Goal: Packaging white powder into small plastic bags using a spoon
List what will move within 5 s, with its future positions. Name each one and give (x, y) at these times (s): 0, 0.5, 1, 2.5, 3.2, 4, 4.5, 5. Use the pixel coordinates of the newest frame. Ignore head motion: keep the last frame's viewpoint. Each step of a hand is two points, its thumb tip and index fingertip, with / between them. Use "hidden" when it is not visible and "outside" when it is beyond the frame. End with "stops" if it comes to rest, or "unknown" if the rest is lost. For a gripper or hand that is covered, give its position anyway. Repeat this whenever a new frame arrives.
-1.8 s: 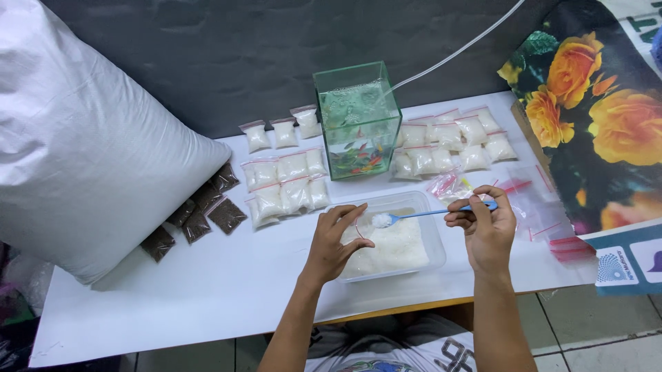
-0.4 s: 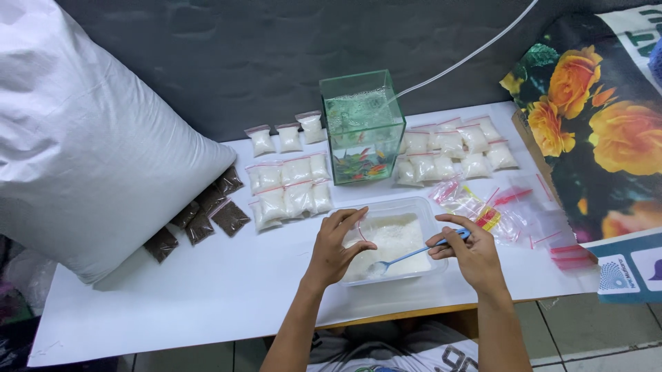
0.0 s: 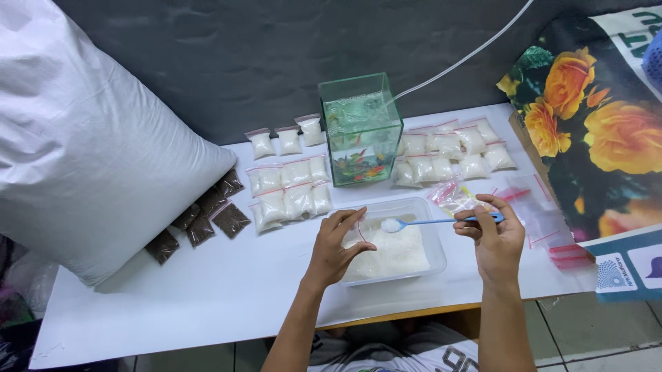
blue plastic spoon: (441, 220) (423, 229) (398, 254) (439, 223) (422, 253) (419, 232) (421, 255) (428, 239)
right hand: (479, 208)/(478, 197) (465, 224)/(461, 213) (416, 242)/(407, 244) (479, 221)/(477, 216) (444, 232)/(439, 229) (458, 227)/(455, 224) (439, 232)/(430, 228) (458, 222)/(457, 216)

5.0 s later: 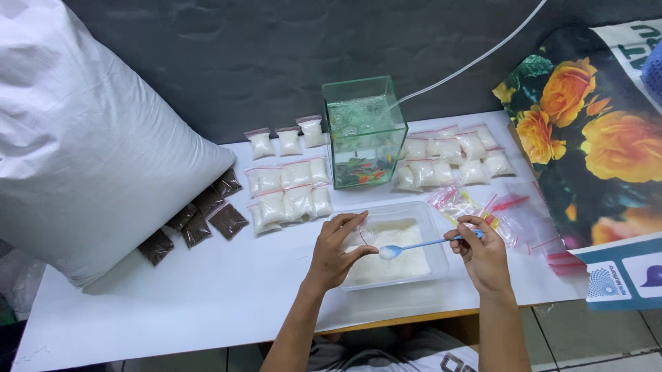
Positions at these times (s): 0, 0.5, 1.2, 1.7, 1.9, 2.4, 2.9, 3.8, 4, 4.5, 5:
blue plastic spoon: (430, 243) (419, 234) (428, 261) (437, 233) (427, 232) (419, 240) (426, 257) (441, 233) (437, 235) (432, 260) (439, 232)
right hand: (461, 226)/(459, 220) (457, 226)/(454, 220) (450, 234)/(442, 224) (472, 223)/(471, 215) (466, 225)/(466, 219) (437, 237)/(431, 232) (445, 237)/(442, 234) (476, 229)/(476, 230) (462, 231)/(459, 229) (450, 239)/(444, 238) (471, 223)/(471, 220)

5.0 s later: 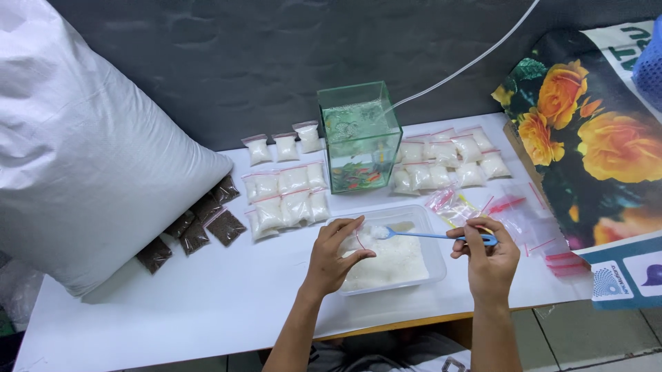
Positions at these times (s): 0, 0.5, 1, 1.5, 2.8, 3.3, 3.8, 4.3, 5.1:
blue plastic spoon: (434, 236) (443, 233) (425, 263) (426, 253) (402, 262) (425, 250) (421, 240) (404, 259) (436, 242)
small clear zip bag with red seal: (357, 240) (356, 240) (329, 237) (349, 234) (357, 240) stops
left hand: (374, 253)/(363, 215) (372, 253)/(362, 218) (324, 235)/(336, 209) (360, 246)/(355, 208) (376, 253)/(361, 215) stops
right hand: (466, 226)/(466, 223) (479, 228)/(478, 230) (441, 246)/(432, 241) (456, 237)/(452, 228) (418, 249)/(409, 241) (455, 237)/(456, 227) (456, 235)/(462, 227) (422, 255)/(416, 247) (470, 230)/(474, 224)

